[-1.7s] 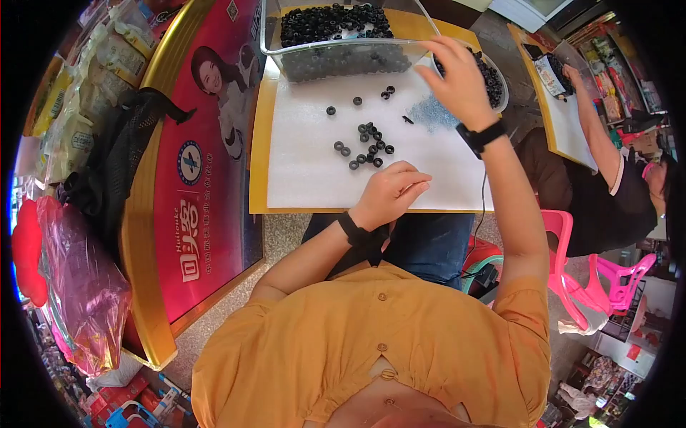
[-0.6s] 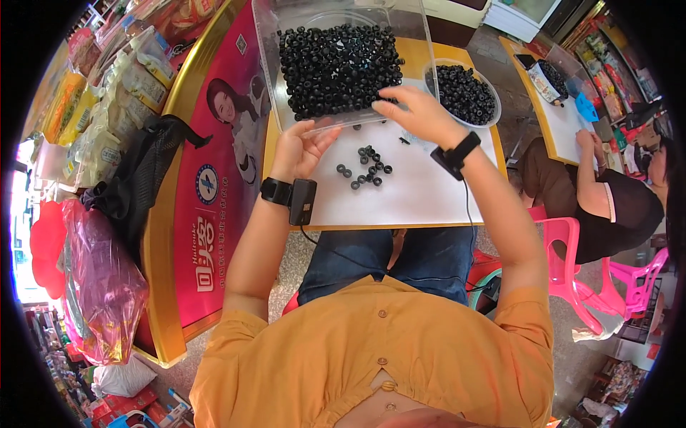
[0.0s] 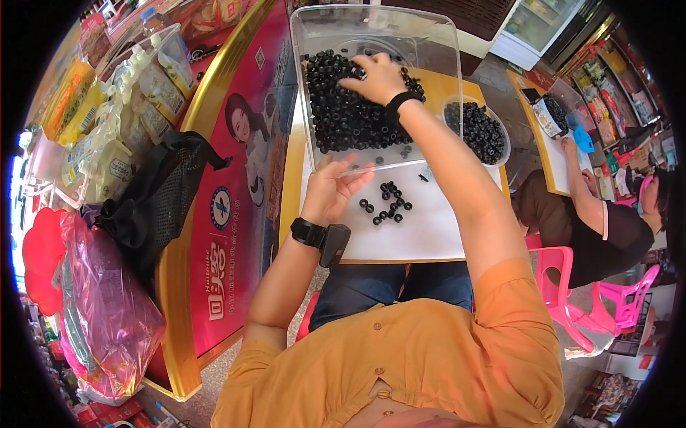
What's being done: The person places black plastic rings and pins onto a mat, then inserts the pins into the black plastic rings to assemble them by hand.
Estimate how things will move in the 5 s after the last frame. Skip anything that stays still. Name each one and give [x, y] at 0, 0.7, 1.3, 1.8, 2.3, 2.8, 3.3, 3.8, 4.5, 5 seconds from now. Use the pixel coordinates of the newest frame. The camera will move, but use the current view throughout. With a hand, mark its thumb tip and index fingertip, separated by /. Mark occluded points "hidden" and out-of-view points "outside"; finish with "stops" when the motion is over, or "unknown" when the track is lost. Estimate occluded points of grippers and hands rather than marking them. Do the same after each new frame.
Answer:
handful of black rings and pins: [359, 75] [406, 80] [408, 155] [391, 158] [403, 169] stops
left hand: [345, 160]/[343, 157] [340, 123]/[345, 129] [393, 219]/[368, 156] [387, 223]/[374, 159] [385, 205]/[377, 153] [389, 244]/[408, 231] [397, 224]/[405, 211] [401, 230]/[408, 220] [398, 155]/[398, 151] [402, 145]/[403, 143]
right hand: [345, 84]/[354, 58] [387, 77]/[385, 65] [395, 163]/[391, 152] [383, 164]/[378, 150] [418, 175]/[409, 149] [448, 222]/[445, 193] [428, 208]/[426, 187] [417, 173]/[414, 168] [446, 204]/[445, 202] [445, 217]/[443, 212]

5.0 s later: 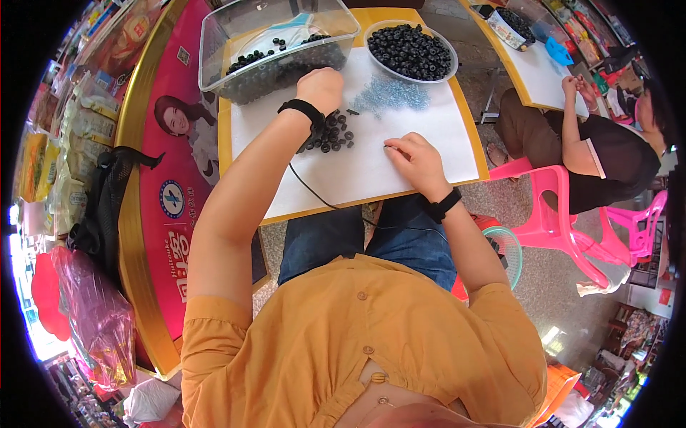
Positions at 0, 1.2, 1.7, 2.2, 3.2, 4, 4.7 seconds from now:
small black pin: hidden [387, 149] [387, 149] [387, 149] [387, 149] [411, 156] [418, 162]
left hand: [330, 88]/[333, 87] [360, 171]/[364, 163] [372, 163]/[372, 157] [373, 168]/[374, 155] [367, 164]/[369, 153] [369, 169]/[371, 155] [370, 170]/[372, 156]
right hand: [392, 150]/[390, 145] [416, 125]/[416, 124] [417, 146]/[417, 143] [405, 149]/[405, 142] [400, 150]/[396, 140] [410, 165]/[409, 150] [417, 167]/[414, 157]

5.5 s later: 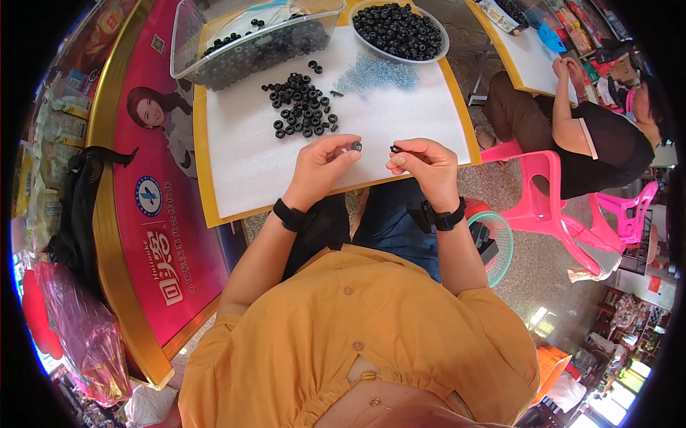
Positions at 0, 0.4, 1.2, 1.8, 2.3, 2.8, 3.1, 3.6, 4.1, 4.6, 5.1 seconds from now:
black plastic ring: [356, 147] [360, 149] [364, 156] [360, 152] [360, 151] [351, 144] [350, 145] [344, 143] [416, 42] hidden hidden
small black pin: [396, 149] [381, 151] [370, 155] [363, 152] hidden hidden hidden hidden hidden hidden hidden
left hand: [356, 155]/[358, 140] [361, 159]/[362, 143] [362, 164]/[364, 148] [359, 162]/[362, 145] [359, 160]/[361, 144] [351, 152]/[354, 137] [353, 151]/[357, 137] [346, 149]/[350, 136] [345, 144]/[354, 129] [356, 154]/[363, 151] [356, 153]/[359, 140]
right hand: [397, 157]/[394, 143] [386, 157]/[382, 146] [374, 162]/[374, 153] [371, 147]/[367, 148] [369, 140]/[359, 156] [360, 132]/[346, 147] [356, 133]/[348, 146] [353, 132]/[347, 147] [411, 40]/[418, 39] [332, 85]/[332, 81] [342, 102]/[336, 95]

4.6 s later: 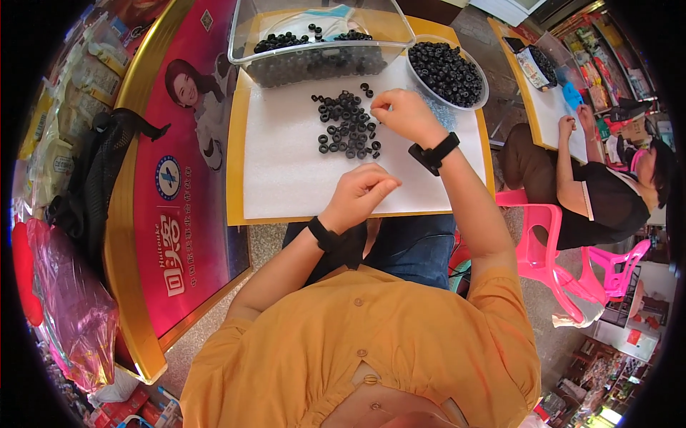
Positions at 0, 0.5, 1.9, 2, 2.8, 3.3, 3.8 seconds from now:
left hand: [392, 184]/[397, 182] [392, 183]/[396, 171] [383, 176]/[387, 159] [383, 176]/[387, 159] [386, 177]/[392, 160] stops
right hand: [377, 111]/[376, 107] [382, 130]/[377, 121] [425, 155]/[423, 152] [423, 158]/[421, 154] [399, 172]/[396, 167] [396, 174]/[395, 173] [388, 135]/[385, 131]

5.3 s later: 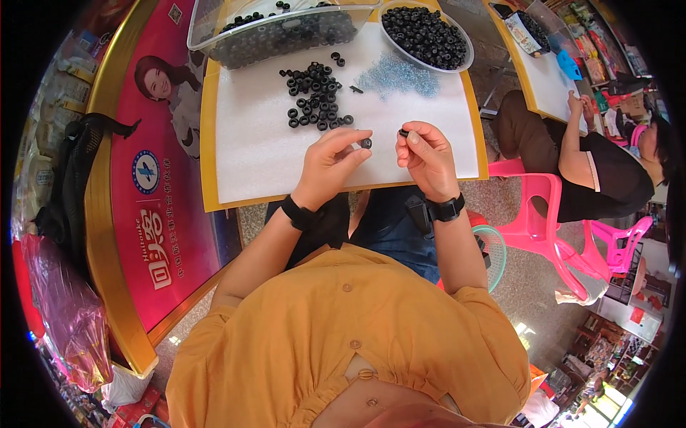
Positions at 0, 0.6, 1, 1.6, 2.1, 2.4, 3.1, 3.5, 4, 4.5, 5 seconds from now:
black plastic ring: [366, 143] [369, 146] [369, 149] [370, 149] [372, 151] [372, 151] [374, 154] [373, 156] [371, 156] [374, 156] [373, 151]
small black pin: [403, 133] [380, 143] [375, 147] [375, 148] hidden hidden hidden hidden hidden hidden hidden
left hand: [366, 154]/[369, 133] [369, 156]/[371, 137] [370, 159]/[372, 140] [370, 159]/[372, 142] [372, 163]/[375, 145] [372, 161]/[373, 142] [372, 162]/[375, 145] [371, 164]/[376, 146] [374, 164]/[376, 148] [375, 163]/[375, 147] [373, 161]/[371, 142]
right hand: [413, 136]/[404, 124] [386, 148]/[379, 135] [380, 154]/[374, 140] [383, 146]/[374, 138] [380, 146]/[369, 151] [386, 149]/[381, 142] [387, 151]/[382, 147] [381, 151]/[369, 158] [379, 148]/[370, 155] [382, 147]/[371, 158] [388, 137]/[375, 146]

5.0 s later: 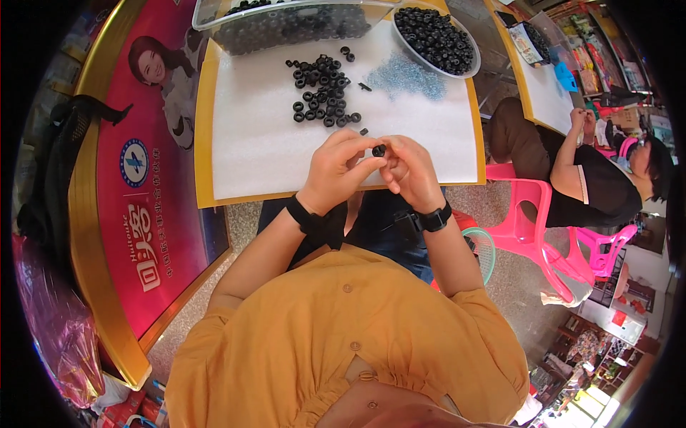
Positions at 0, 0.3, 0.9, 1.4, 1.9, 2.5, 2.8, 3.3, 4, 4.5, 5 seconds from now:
black plastic ring: [378, 151] [377, 149] [402, 120] hidden hidden hidden hidden hidden hidden hidden hidden
black plastic ring: hidden hidden [349, 57] [349, 57] [349, 57] [348, 59] [367, 133] [367, 141] [372, 147] [366, 148] [379, 151]
left hand: [377, 161]/[377, 141] [379, 158]/[377, 142] [379, 157]/[374, 136] [380, 161]/[377, 141] [382, 159]/[380, 146] [373, 149]/[374, 132] [368, 145]/[362, 122] [372, 149]/[369, 130] [377, 156]/[375, 138] stops
right hand: [395, 138]/[380, 146] [388, 146]/[382, 142] [412, 116]/[407, 116] [440, 36]/[443, 36] [362, 61]/[359, 55] [349, 65]/[350, 63] [370, 121]/[366, 133] [384, 123]/[379, 126] [404, 94]/[406, 92] [383, 139]/[384, 134] [381, 148]/[371, 150]

